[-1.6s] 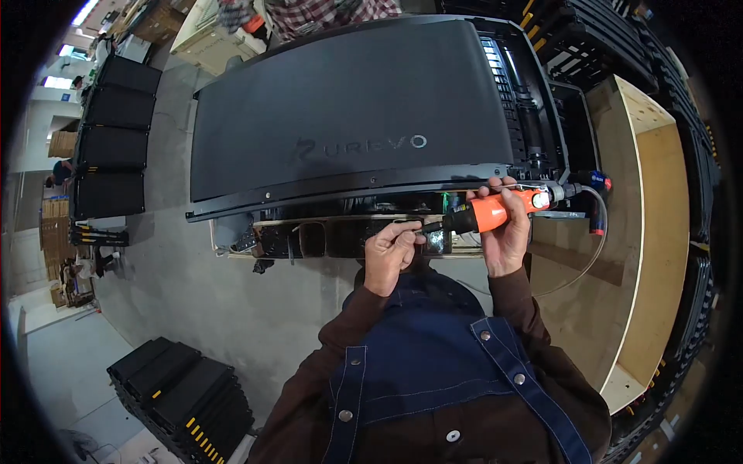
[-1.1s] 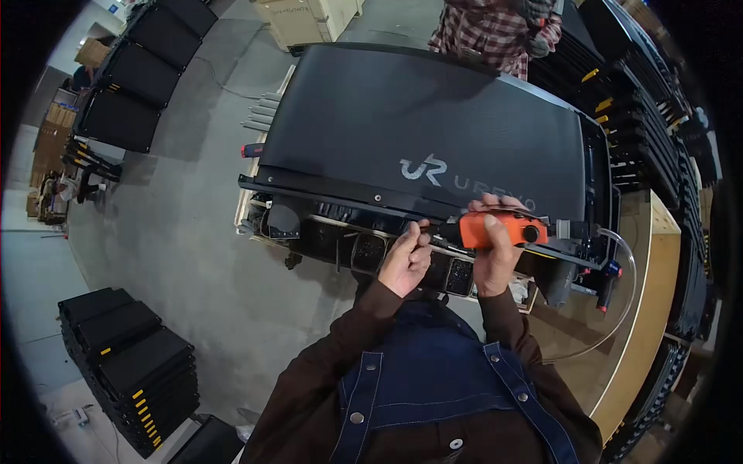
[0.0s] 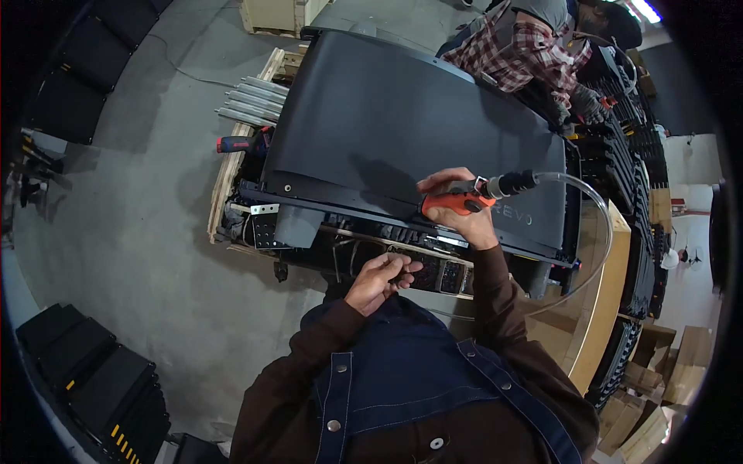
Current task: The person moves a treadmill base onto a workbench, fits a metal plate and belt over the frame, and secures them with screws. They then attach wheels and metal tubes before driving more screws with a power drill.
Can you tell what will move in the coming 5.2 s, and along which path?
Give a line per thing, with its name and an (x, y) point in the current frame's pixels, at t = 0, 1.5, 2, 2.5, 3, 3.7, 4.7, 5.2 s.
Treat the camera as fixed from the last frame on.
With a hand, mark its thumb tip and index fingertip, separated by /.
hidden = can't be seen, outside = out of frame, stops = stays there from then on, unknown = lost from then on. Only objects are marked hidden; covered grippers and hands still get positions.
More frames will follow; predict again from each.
orange pneumatic screwdriver: (460, 201) (432, 215) (387, 210) (347, 180) (297, 166) (272, 171) (488, 318) (519, 307)
left hand: (399, 259)/(409, 260) (334, 242)/(346, 234) (305, 223)/(309, 216) (287, 208)/(300, 214) (287, 184)/(301, 186) (294, 220)/(308, 231) (393, 272)/(398, 275) (404, 266)/(403, 260)
right hand: (429, 202)/(438, 176) (435, 202)/(439, 183) (393, 188)/(399, 186) (342, 166)/(362, 147) (277, 168)/(302, 136) (252, 185)/(253, 157) (478, 310)/(487, 310) (515, 310)/(518, 302)

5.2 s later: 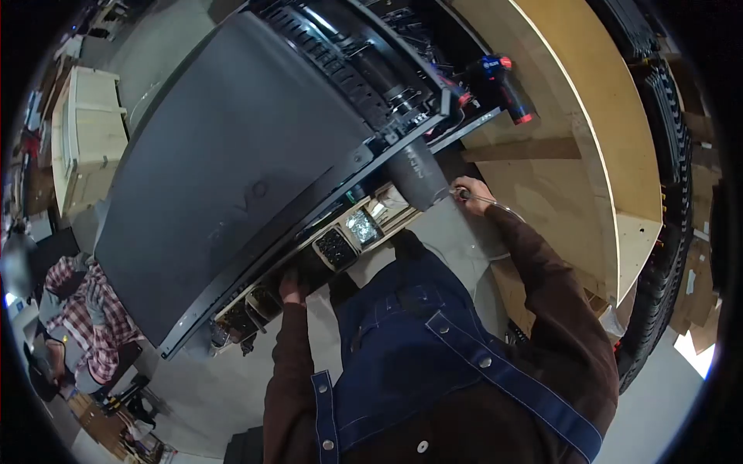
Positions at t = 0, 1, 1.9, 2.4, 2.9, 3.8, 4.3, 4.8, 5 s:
steel roller with black pulley: hidden hidden (542, 190) (540, 183) (599, 71) (437, 120) (426, 100) (455, 92) (467, 91)
small drive belt loop: hidden hidden hidden hidden hidden hidden (400, 37) (413, 5) (453, 29)
left hand: (299, 272)/(297, 264) (613, 161)/(626, 132) (633, 45)/(627, 30) (580, 78)/(583, 74) (602, 55)/(589, 47) (451, 112)/(443, 120) (434, 92)/(434, 102) (468, 84)/(454, 86) (471, 83)/(453, 78)
right hand: (459, 203)/(454, 189) (499, 173)/(492, 165) (550, 188)/(550, 189) (542, 192)/(545, 187) (615, 119)/(614, 104) (366, 28)/(361, 23) (415, 35)/(415, 29) (423, 2)/(431, 5) (454, 15)/(445, 4)

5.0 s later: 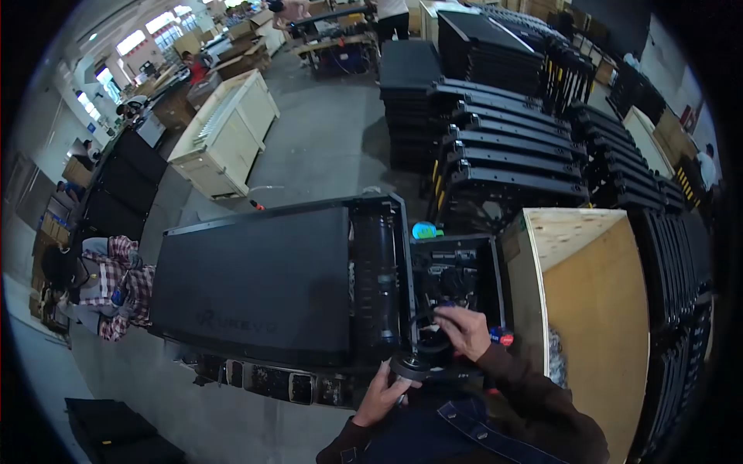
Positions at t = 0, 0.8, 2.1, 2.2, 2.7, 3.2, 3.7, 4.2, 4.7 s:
steel roller with black pulley: (405, 377) (374, 417) (317, 192) (315, 191) (290, 201) (298, 275) (312, 359) (342, 364) (339, 358)
small drive belt loop: (431, 332) (376, 399) (388, 168) (383, 163) (325, 173) (313, 188) (301, 203) (334, 200) (355, 201)
left hand: (406, 376)/(407, 363) (387, 403)/(380, 379) (327, 214)/(318, 207) (327, 219)/(315, 210) (327, 225)/(317, 209) (294, 330)/(282, 327) (323, 368)/(316, 369) (353, 374)/(347, 376) (349, 368)/(342, 370)
right hand: (442, 320)/(441, 309) (383, 414)/(392, 406) (371, 161)/(381, 167) (367, 159)/(377, 166) (309, 170)/(326, 174) (279, 207)/(306, 211) (303, 197)/(328, 211) (341, 197)/(357, 205) (357, 191)/(364, 200)

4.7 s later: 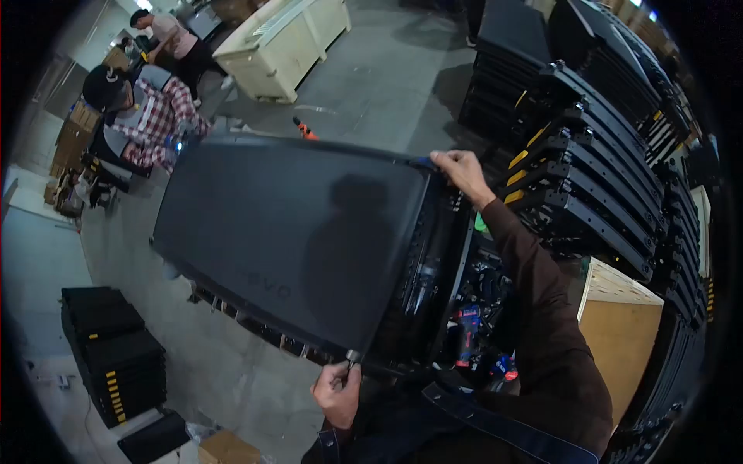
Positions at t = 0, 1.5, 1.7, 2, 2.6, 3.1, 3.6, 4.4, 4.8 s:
steel roller with black pulley: (352, 356) (371, 349) stops
roller bolt: hidden hidden hidden hidden (315, 380) (339, 408) (361, 398) (381, 362) (380, 363)
left hand: (357, 364)/(349, 365) (319, 352)/(318, 352) (341, 344)/(341, 338) (339, 354)/(338, 353) (306, 380)/(312, 378) (333, 401)/(339, 397) (355, 398)/(361, 394) (373, 360)/(377, 354) (365, 358)/(378, 353)
right hand: (435, 154)/(438, 166) (446, 343)/(440, 337) (447, 359)/(458, 345) (435, 363)/(441, 357) (341, 403)/(343, 397) (344, 418)/(345, 412) (364, 404)/(366, 398) (383, 366)/(390, 363) (381, 373)/(386, 368)

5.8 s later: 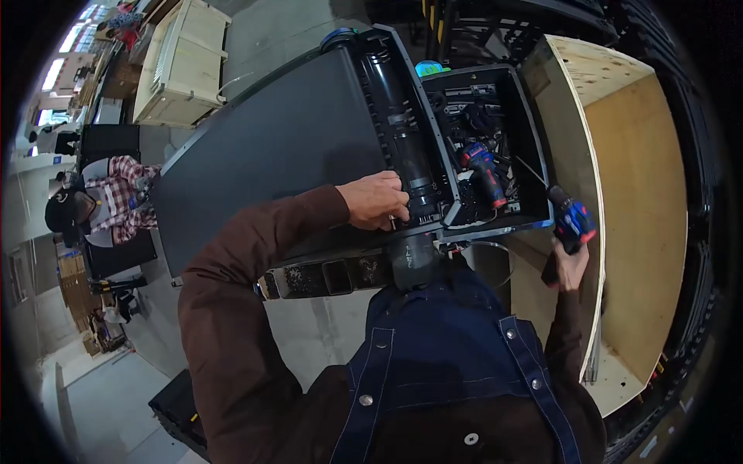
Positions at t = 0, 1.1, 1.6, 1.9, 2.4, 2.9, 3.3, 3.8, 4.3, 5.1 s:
blue cordless drill with long bit: (571, 224) (529, 240) (524, 220) (523, 213) (520, 203) (510, 284) (555, 202) (546, 198) stops
blue cordless drill with red collar: (482, 169) (482, 169) (482, 169) (482, 169) (482, 169) (482, 169) (482, 169) (482, 169) (492, 168) (507, 292)
left hand: (385, 228)/(400, 221) (385, 229)/(396, 220) (385, 228)/(398, 218) (383, 227)/(398, 218) (385, 228)/(400, 218) (385, 233)/(404, 225) (391, 230)/(406, 225) (348, 272)/(348, 266) (345, 291)/(344, 286) (338, 282)/(338, 280)
right hand: (554, 237)/(564, 226) (515, 265)/(513, 246) (514, 246)/(513, 232) (515, 240)/(514, 229) (515, 234)/(511, 212) (520, 281)/(519, 253) (544, 214)/(552, 210) (536, 206)/(550, 201) (490, 186)/(498, 155) (492, 313)/(494, 280)

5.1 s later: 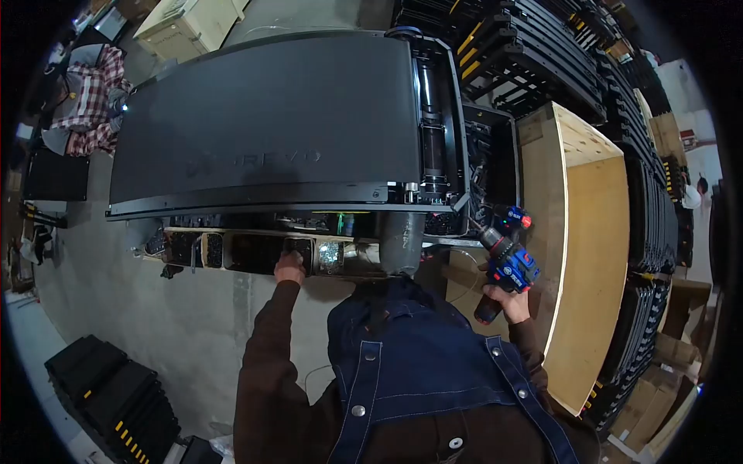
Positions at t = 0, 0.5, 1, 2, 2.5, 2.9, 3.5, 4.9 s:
blue cordless drill with red collar: (509, 267) (434, 279) (443, 282) (565, 227) (553, 230) (563, 224) (564, 189) (489, 50)
slim dark metal tool: hidden hidden hidden hidden (444, 137) (446, 139) (442, 71) (439, 63)
left hand: (298, 260)/(298, 258) (348, 275)/(351, 272) (361, 279)/(363, 276) (514, 142)/(508, 150) (452, 144)/(443, 134) (458, 146)/(445, 139) (447, 79)/(434, 68) (458, 85)/(446, 62)
right hand: (488, 290)/(491, 262) (427, 308)/(417, 274) (438, 309)/(426, 274) (550, 238)/(547, 219) (539, 235)/(542, 221) (550, 228)/(546, 215) (549, 199)/(547, 183) (499, 68)/(497, 62)

